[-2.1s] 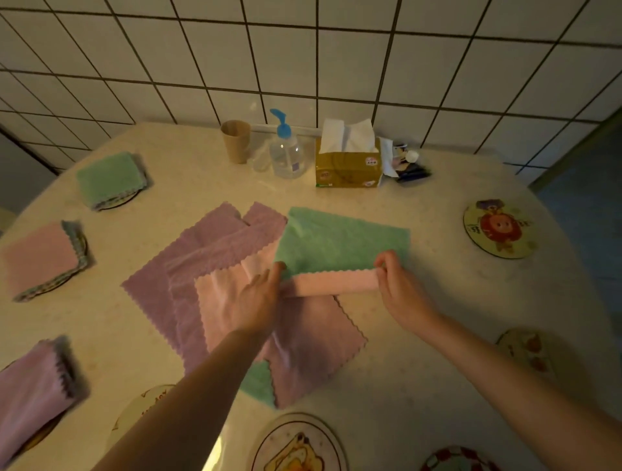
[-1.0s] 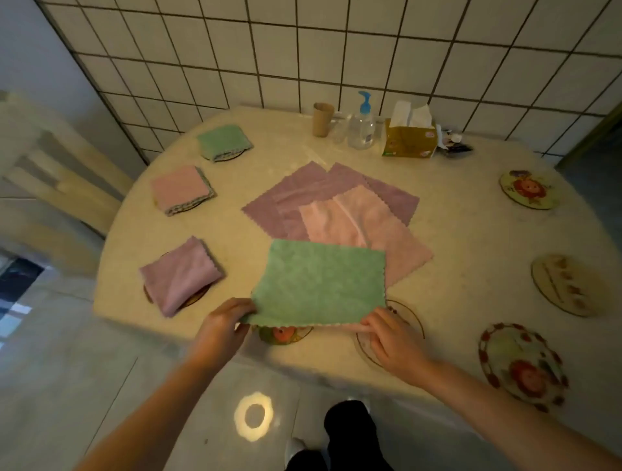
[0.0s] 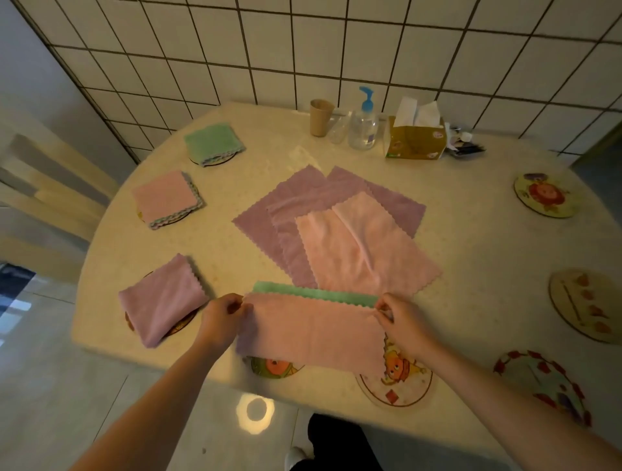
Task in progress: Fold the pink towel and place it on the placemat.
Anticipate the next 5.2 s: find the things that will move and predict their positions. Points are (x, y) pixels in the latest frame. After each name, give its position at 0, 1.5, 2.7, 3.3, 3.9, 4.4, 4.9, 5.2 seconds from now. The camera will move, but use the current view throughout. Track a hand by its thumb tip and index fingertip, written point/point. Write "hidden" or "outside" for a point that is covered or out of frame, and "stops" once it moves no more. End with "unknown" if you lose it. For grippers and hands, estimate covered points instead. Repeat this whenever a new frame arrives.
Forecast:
pink and green towel: (313, 328) (321, 315) (311, 315) (276, 312) (275, 316) (276, 315) (275, 307) (284, 338)
left hand: (247, 304)/(248, 314) (284, 323)/(290, 312) (348, 345)/(337, 329) (266, 333)/(281, 343) (297, 347)/(289, 361) (289, 335)/(289, 345) (275, 336)/(269, 337) (270, 370)/(268, 371)
right hand: (374, 312)/(379, 313) (367, 326)/(364, 327) (352, 293)/(321, 293) (294, 287)/(300, 286) (291, 287)/(290, 282) (261, 290)/(273, 275) (265, 280)/(270, 276) (292, 308)/(291, 298)

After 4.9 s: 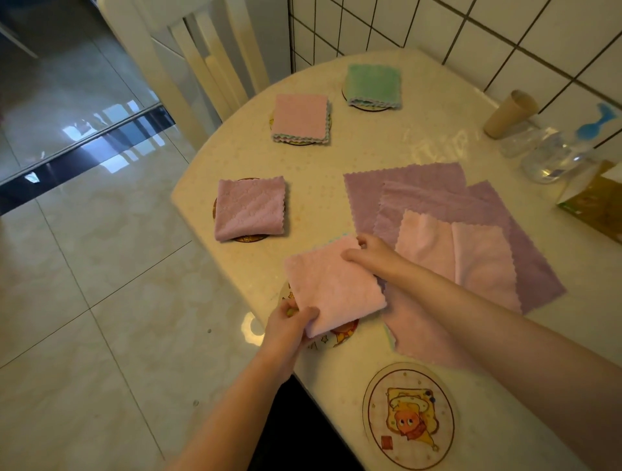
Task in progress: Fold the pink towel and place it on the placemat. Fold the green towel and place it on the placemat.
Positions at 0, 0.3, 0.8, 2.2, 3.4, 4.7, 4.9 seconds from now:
pink and green towel: (334, 285) (324, 316) stops
pink and green towel: (457, 272) (457, 272) (457, 272) (471, 257) (528, 426) (503, 388) (502, 386)
left hand: (318, 310)/(312, 306) (294, 334)/(293, 332) (292, 323)/(289, 327) (416, 262)/(427, 261) (444, 451)/(435, 428) (460, 317)/(449, 311) (460, 314)/(449, 308)
right hand: (340, 253)/(347, 251) (348, 295)/(352, 284) (349, 281)/(355, 279) (486, 286)/(493, 288) outside (612, 419)/(617, 427) (610, 418)/(611, 425)

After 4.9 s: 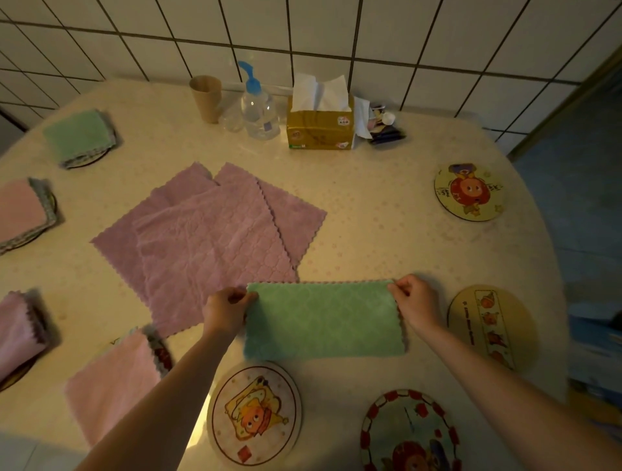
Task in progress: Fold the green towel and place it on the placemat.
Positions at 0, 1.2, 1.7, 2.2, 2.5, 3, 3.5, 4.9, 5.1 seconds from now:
pink and green towel: (324, 319) (324, 324) (324, 325) (308, 391) (302, 405) (305, 397) (275, 370) (259, 401) (247, 426)
left hand: (253, 292)/(247, 292) (273, 394)/(280, 363) (250, 388)/(264, 358) (284, 425)/(297, 386) (327, 464)/(331, 436) (312, 452)/(317, 426) (255, 384)/(263, 399) (226, 394)/(222, 396) (212, 422)/(207, 421)
right hand: (391, 286)/(394, 290) (400, 370)/(361, 344) (402, 349)/(375, 343) (359, 454)/(332, 443) outside/(340, 468) (384, 376)/(330, 381) (305, 341)/(314, 346) (286, 378)/(295, 368) (280, 400)/(284, 389)

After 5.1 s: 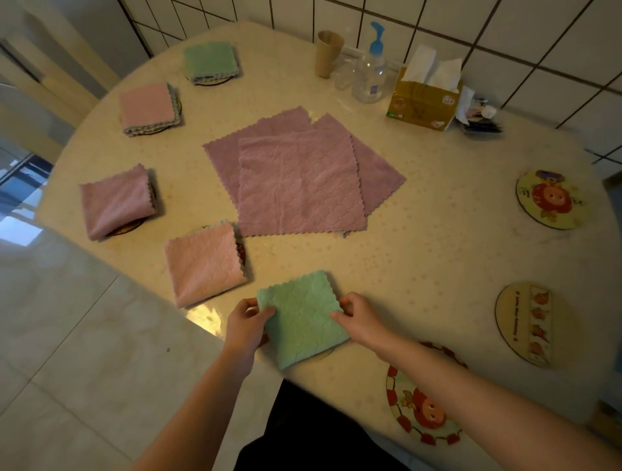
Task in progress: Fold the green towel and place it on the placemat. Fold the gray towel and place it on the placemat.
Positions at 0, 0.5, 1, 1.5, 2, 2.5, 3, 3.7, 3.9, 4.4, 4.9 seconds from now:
purple and gray towel: (300, 183) (300, 183) (300, 183) (298, 179) (294, 164) (356, 94) (469, 266) (466, 289) (457, 278) (450, 272) (460, 270)
left hand: (273, 308)/(268, 307) (258, 315)/(252, 310) (272, 254)/(279, 239) (271, 242)/(281, 224) (272, 214)/(270, 210) (286, 111)/(297, 99) (430, 293)/(409, 287) (397, 282)/(393, 288) (396, 254)/(395, 263) (394, 237)/(388, 244) (393, 242)/(382, 235)
right hand: (331, 311)/(335, 306) (342, 316)/(348, 313) (361, 239)/(358, 236) (363, 232)/(358, 225) (348, 166)/(352, 169) (419, 81)/(425, 64) (541, 325)/(525, 309) (551, 294)/(547, 295) (535, 270)/(527, 271) (518, 260)/(518, 265) (537, 265)/(540, 261)

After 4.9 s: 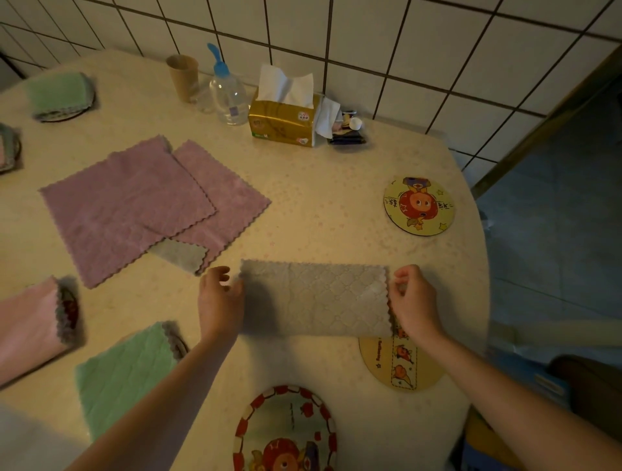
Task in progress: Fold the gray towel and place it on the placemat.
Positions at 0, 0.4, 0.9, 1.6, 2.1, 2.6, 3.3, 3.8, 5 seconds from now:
purple and gray towel: (315, 298) (312, 299) (314, 297) (286, 339) (293, 343) (266, 319) (266, 321) (270, 321) (293, 437)
left hand: (238, 278)/(229, 271) (295, 361)/(309, 328) (246, 342)/(264, 318) (309, 415)/(310, 370) (304, 397)/(305, 358) (241, 339)/(253, 351) (231, 342)/(219, 342) (220, 329)/(208, 323) (236, 443)/(232, 438)
right hand: (392, 282)/(395, 277) (390, 369)/(357, 335) (397, 357)/(363, 336) (320, 415)/(304, 407) (355, 344)/(313, 336) (291, 306)/(300, 311) (292, 302)/(297, 300) (277, 313)/(293, 308) (333, 458)/(329, 448)

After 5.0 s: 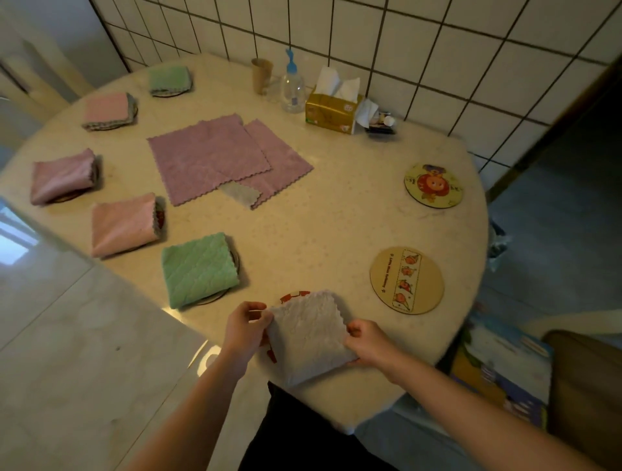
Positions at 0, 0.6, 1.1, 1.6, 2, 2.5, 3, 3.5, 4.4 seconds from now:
purple and gray towel: (207, 156) (207, 156) (207, 156) (205, 150) (204, 151) (198, 123) (291, 135) (335, 249) (336, 230)
left hand: (270, 312)/(267, 310) (260, 307)/(261, 298) (228, 241)/(233, 234) (200, 198)/(205, 184) (195, 201)/(203, 184) (148, 123)/(156, 124) (233, 148)/(235, 139) (283, 288)/(283, 281) (286, 203)/(284, 211)
right hand: (340, 337)/(337, 333) (360, 309)/(357, 309) (311, 242)/(309, 241) (259, 182)/(258, 174) (256, 172)/(247, 164) (236, 100)/(234, 99) (338, 127)/(337, 113) (393, 290)/(386, 292) (390, 208)/(390, 208)

